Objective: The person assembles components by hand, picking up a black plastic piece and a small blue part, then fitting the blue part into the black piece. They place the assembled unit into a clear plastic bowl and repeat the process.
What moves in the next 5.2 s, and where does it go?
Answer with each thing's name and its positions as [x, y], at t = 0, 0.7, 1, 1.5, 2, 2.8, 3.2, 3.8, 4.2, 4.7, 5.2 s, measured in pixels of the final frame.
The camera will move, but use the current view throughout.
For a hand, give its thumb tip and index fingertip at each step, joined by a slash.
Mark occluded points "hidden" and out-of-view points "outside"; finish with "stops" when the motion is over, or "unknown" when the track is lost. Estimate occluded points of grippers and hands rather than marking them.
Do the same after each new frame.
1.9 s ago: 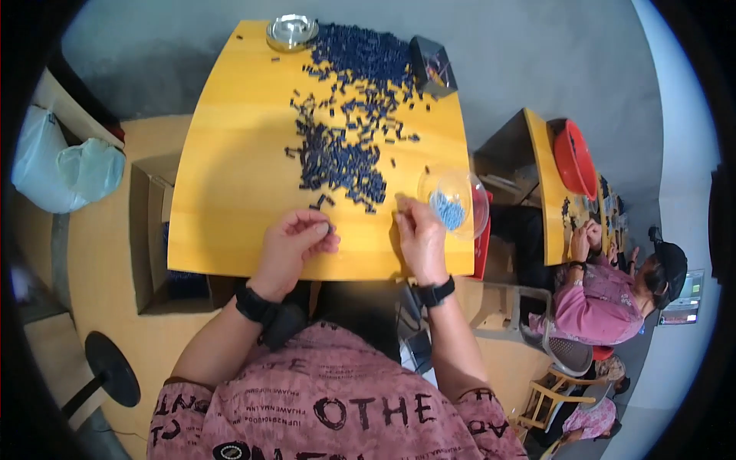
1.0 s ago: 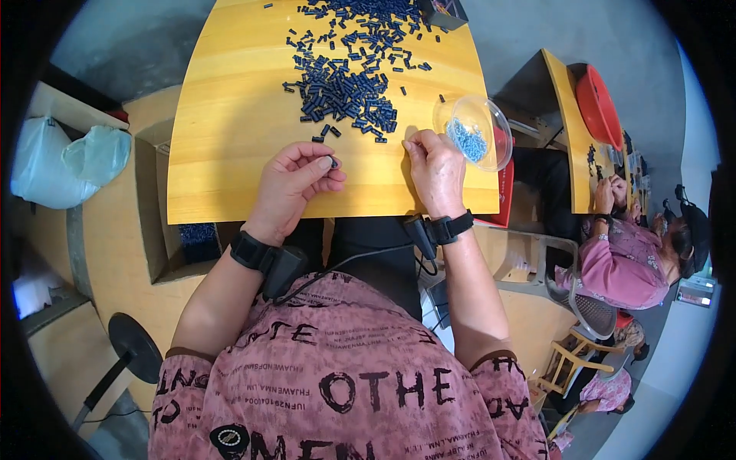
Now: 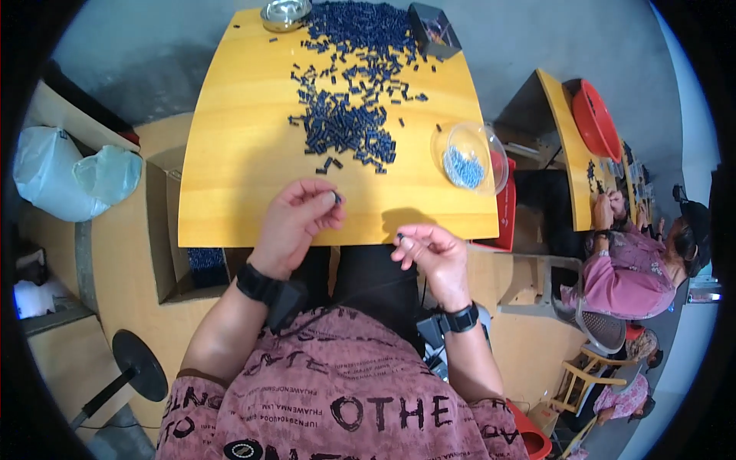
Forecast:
black plastic piece: [337, 198] [366, 208] [370, 209] [372, 212] [373, 216] [370, 212] [368, 210] [362, 200] hidden hidden hidden
black plastic piece: [400, 236] [393, 224] [387, 219] [382, 221] [378, 224] [374, 220] [371, 217] hidden hidden hidden hidden
left hand: [326, 197]/[331, 187] [354, 206]/[359, 199] [357, 210]/[361, 201] [357, 210]/[361, 203] [358, 212]/[364, 206] [364, 215]/[368, 207] [362, 211]/[366, 204] [361, 203]/[359, 192] [361, 210]/[364, 199] [364, 213]/[376, 202] [219, 206]/[218, 203]
right hand: [406, 241]/[400, 230] [395, 231]/[395, 216] [390, 227]/[394, 213] [385, 230]/[391, 220] [385, 232]/[388, 225] [378, 228]/[385, 222] [379, 222]/[382, 218] [370, 206]/[375, 205] [369, 207]/[376, 205] [374, 206]/[383, 204] [484, 159]/[484, 154]

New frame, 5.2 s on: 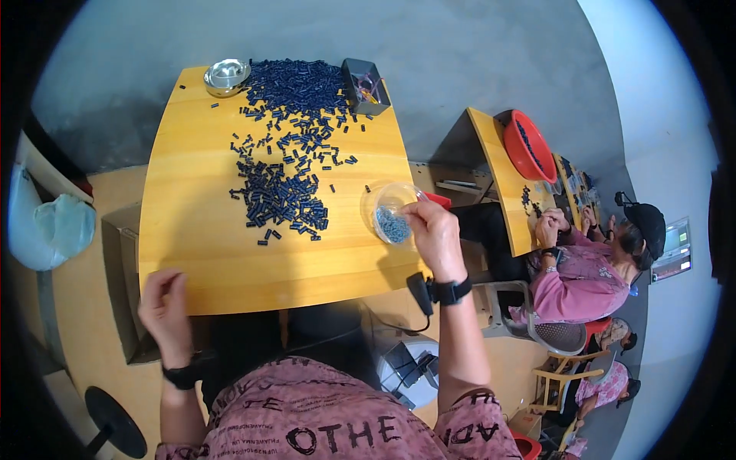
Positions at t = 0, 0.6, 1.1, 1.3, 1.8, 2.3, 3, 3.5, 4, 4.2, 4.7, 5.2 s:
black plastic piece: hidden hidden hidden hidden hidden [313, 246] [324, 288] [330, 318] [329, 324] [322, 314] [312, 298] [292, 270]
small blue part: hidden hidden hidden hidden hidden hidden [334, 289] [335, 318] hidden hidden hidden hidden
left hand: [177, 278]/[176, 275] [131, 289]/[130, 279] [257, 253]/[259, 247] [291, 239]/[296, 232] [302, 232]/[304, 229] [307, 247]/[311, 237] [318, 291]/[323, 286] [322, 318]/[325, 313] [321, 323]/[326, 321] [313, 311]/[317, 311] [306, 300]/[307, 297] [285, 270]/[287, 265]
right hand: [410, 217]/[410, 212] [410, 204]/[407, 197] [402, 207]/[400, 206] [392, 207]/[395, 204] [393, 209]/[394, 207] [406, 211]/[408, 210] [340, 292]/[343, 280] [340, 318]/[347, 312] [339, 323]/[340, 311] [335, 316]/[329, 306] [321, 301]/[318, 297] [337, 236]/[335, 228]

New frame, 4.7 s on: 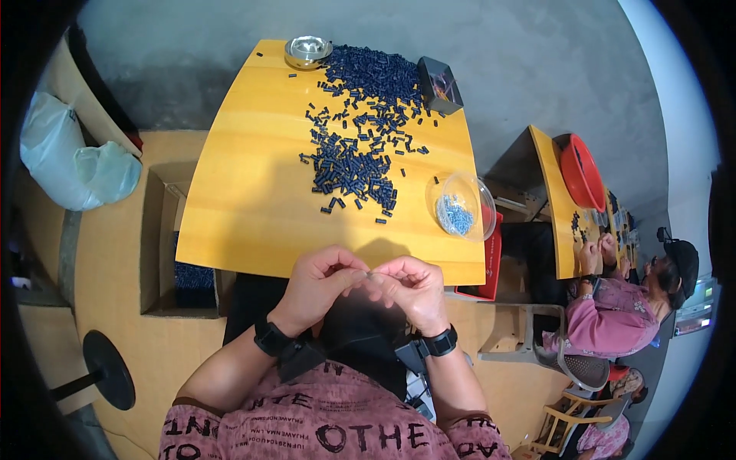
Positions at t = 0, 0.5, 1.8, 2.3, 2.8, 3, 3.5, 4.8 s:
black plastic piece: [368, 274] [350, 243] [354, 242] [367, 257] [370, 264] [370, 266] [368, 268] [358, 258]
black plastic piece: hidden [388, 216] [382, 237] [374, 263] [376, 271] [375, 272] [371, 273] [361, 262]
black plastic piece: hidden hidden hidden [395, 246] [386, 242] [381, 238] [355, 204] [355, 204]
left hand: [361, 274]/[362, 272] [344, 242]/[347, 237] [348, 245]/[353, 235] [358, 259]/[366, 248] [362, 267]/[372, 257] [362, 268]/[371, 258] [361, 269]/[369, 260] [353, 260]/[362, 250]
right hand: [376, 278]/[374, 274] [400, 219]/[399, 212] [388, 241]/[389, 238] [380, 267]/[380, 259] [383, 276]/[384, 268] [383, 277]/[384, 271] [378, 277]/[379, 271] [368, 265]/[368, 260]

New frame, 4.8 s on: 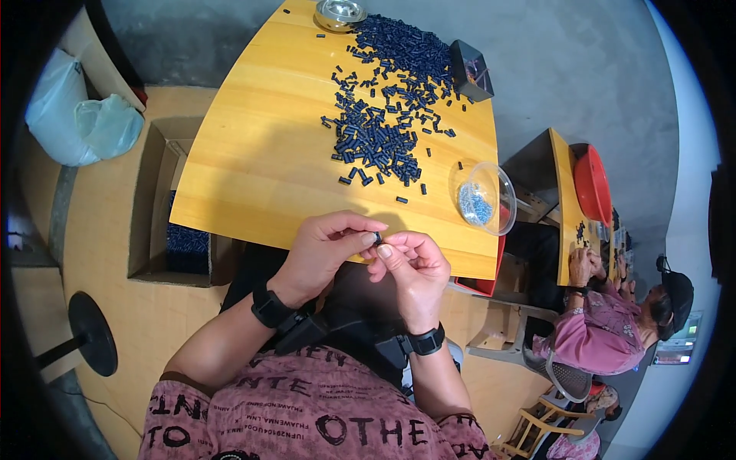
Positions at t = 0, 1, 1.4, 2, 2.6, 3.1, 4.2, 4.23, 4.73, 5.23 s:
left hand: [371, 239]/[382, 230] [373, 236]/[384, 228] [370, 237]/[382, 227] [370, 227]/[376, 213] [370, 223]/[376, 215] [367, 219]/[370, 212] [370, 225]/[373, 217] [369, 226]/[373, 218] [367, 224]/[371, 216] [237, 204]/[238, 197]
right hand: [387, 247]/[387, 242] [394, 241]/[387, 243] [386, 241]/[380, 241] [388, 235]/[378, 240] [379, 236]/[377, 235] [375, 227]/[380, 228] [373, 222]/[379, 224] [372, 224]/[379, 225] [367, 221]/[377, 221] [435, 235]/[436, 232]

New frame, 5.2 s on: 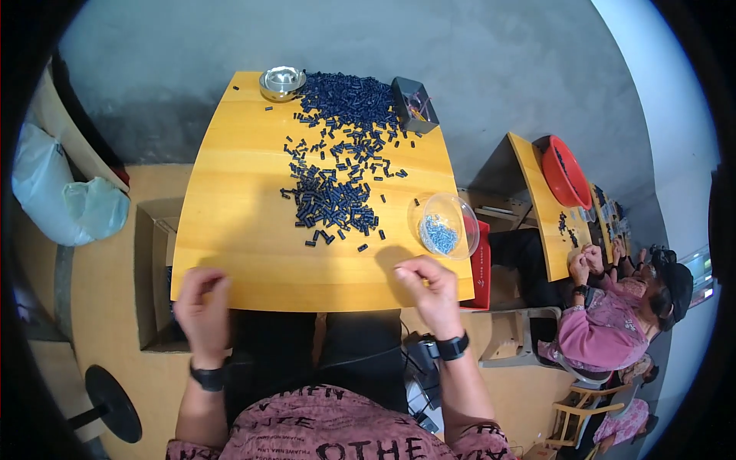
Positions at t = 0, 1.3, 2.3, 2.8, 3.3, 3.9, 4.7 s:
black plastic piece: [362, 247] [362, 247] [365, 289] [333, 287] [336, 290] [346, 295] [349, 303]
left hand: [222, 281]/[221, 275] [331, 263]/[335, 257] [358, 291]/[365, 282] [330, 291]/[335, 277] [325, 289]/[330, 281] [334, 294]/[339, 288] [343, 303]/[345, 296]
right hand: [398, 274]/[399, 271] [443, 217]/[447, 214] [411, 277]/[406, 273] [372, 298]/[366, 291] [364, 299]/[362, 292] [360, 310]/[371, 301] [354, 314]/[363, 312]

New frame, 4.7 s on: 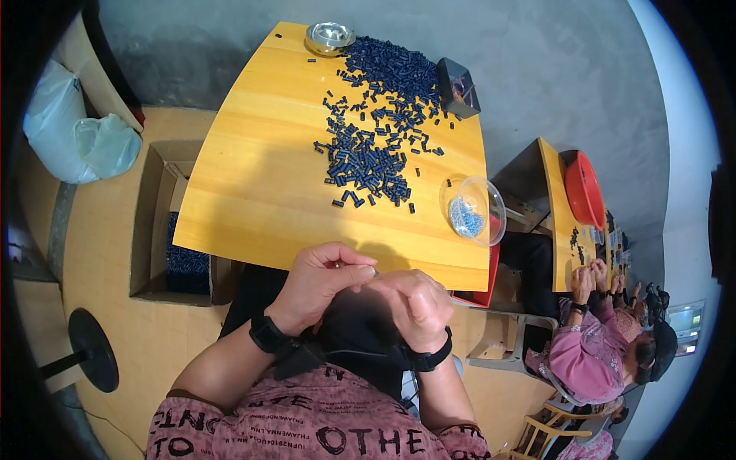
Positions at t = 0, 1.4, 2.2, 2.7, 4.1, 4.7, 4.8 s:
black plastic piece: [375, 271] [371, 273] [342, 238] stops
left hand: [367, 271]/[370, 264] [361, 269]/[367, 262] [330, 235]/[333, 225] [330, 237]/[335, 228] stops
right hand: [377, 285]/[389, 284] [377, 280]/[378, 273] [387, 217]/[386, 205] [376, 206]/[373, 190] [373, 183]/[371, 181] [386, 203]/[387, 201] [391, 219]/[391, 217]

